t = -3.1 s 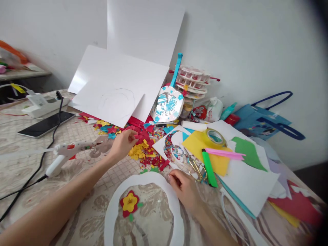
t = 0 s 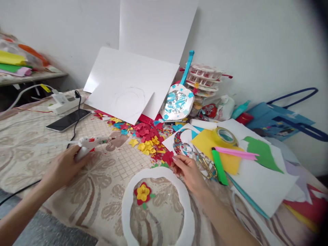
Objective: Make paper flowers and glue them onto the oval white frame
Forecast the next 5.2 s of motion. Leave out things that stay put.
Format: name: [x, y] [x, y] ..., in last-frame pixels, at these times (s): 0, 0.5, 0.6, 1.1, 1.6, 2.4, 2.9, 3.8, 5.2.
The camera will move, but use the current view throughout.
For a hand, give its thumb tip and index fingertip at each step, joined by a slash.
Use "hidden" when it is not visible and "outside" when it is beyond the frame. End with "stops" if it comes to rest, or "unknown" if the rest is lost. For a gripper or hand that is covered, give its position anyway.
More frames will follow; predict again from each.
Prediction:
white hot glue gun: [88, 145] [105, 150] [111, 152] [138, 160] [151, 164] [152, 166] [147, 167] [145, 165] [96, 153]
red paper flower cutout: [168, 158] [167, 161] [165, 161] [163, 163] [165, 163] [166, 162] [165, 163] stops
right hand: [173, 158]/[172, 164] [172, 161]/[173, 167] [170, 162]/[171, 169] [169, 164]/[168, 170] [170, 164]/[169, 170] stops

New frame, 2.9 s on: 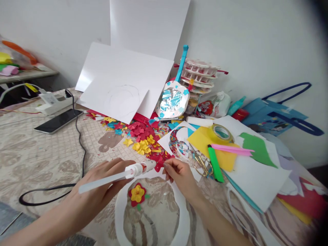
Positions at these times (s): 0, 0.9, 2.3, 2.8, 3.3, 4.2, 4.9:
white hot glue gun: [138, 169] [137, 167] [88, 155] [83, 155] [77, 154] stops
yellow paper flower cutout: [128, 142] [128, 142] [128, 142] [128, 142] [128, 142] [135, 138] [158, 155]
left hand: [130, 180]/[138, 167] [129, 178]/[136, 168] [86, 165]/[77, 173] unknown

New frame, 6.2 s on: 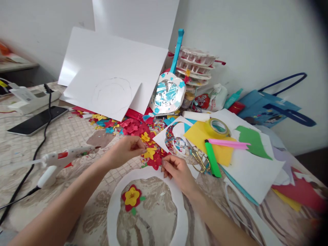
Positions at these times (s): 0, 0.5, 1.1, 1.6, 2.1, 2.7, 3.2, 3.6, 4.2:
red paper flower cutout: [155, 162] [156, 164] [155, 167] [155, 167] [154, 168] [154, 170] [154, 167] [154, 167] [154, 171]
yellow paper flower cutout: [150, 153] [154, 163] [154, 164] [154, 165] [153, 165] [154, 167] [156, 161] [155, 163] [155, 167]
left hand: [147, 152]/[142, 152] [152, 157]/[152, 160] [151, 158]/[150, 160] [150, 159]/[151, 161] [151, 159]/[152, 162] [159, 159]/[151, 166] [160, 161]/[153, 167] [159, 163]/[152, 169] [157, 157]/[149, 168]

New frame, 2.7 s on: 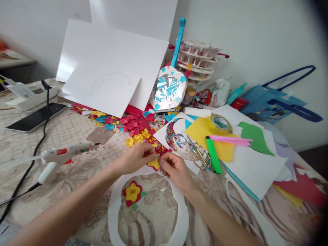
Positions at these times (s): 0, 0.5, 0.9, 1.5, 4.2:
white hot glue gun: [57, 156] [57, 156] [57, 156] [57, 156] [110, 168]
left hand: [159, 155]/[152, 162] [161, 158]/[153, 163] [160, 160]/[153, 165] [157, 154]/[149, 165] [113, 178]/[103, 182]

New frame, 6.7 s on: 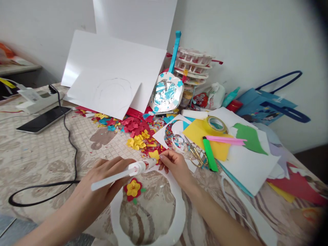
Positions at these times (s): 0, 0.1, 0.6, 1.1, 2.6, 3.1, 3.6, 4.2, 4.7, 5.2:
white hot glue gun: [141, 166] [138, 167] [136, 167] [141, 162] [79, 146] stops

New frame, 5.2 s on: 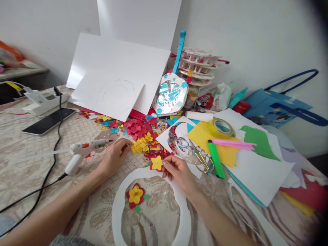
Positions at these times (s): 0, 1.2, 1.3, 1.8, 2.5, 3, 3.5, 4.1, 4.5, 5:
small yellow paper flower cutout: [135, 147] [143, 153] [149, 162] [158, 163] [158, 164] [158, 163] [159, 162] [158, 160] [158, 162] [159, 163]
left hand: [130, 146]/[134, 146] [139, 153]/[141, 154] [147, 158]/[149, 161] [157, 163]/[154, 165] [157, 162]/[155, 164] [157, 162]/[155, 165] [160, 160]/[157, 162] [162, 166]/[154, 154] [161, 164]/[152, 154] [161, 160]/[156, 159]

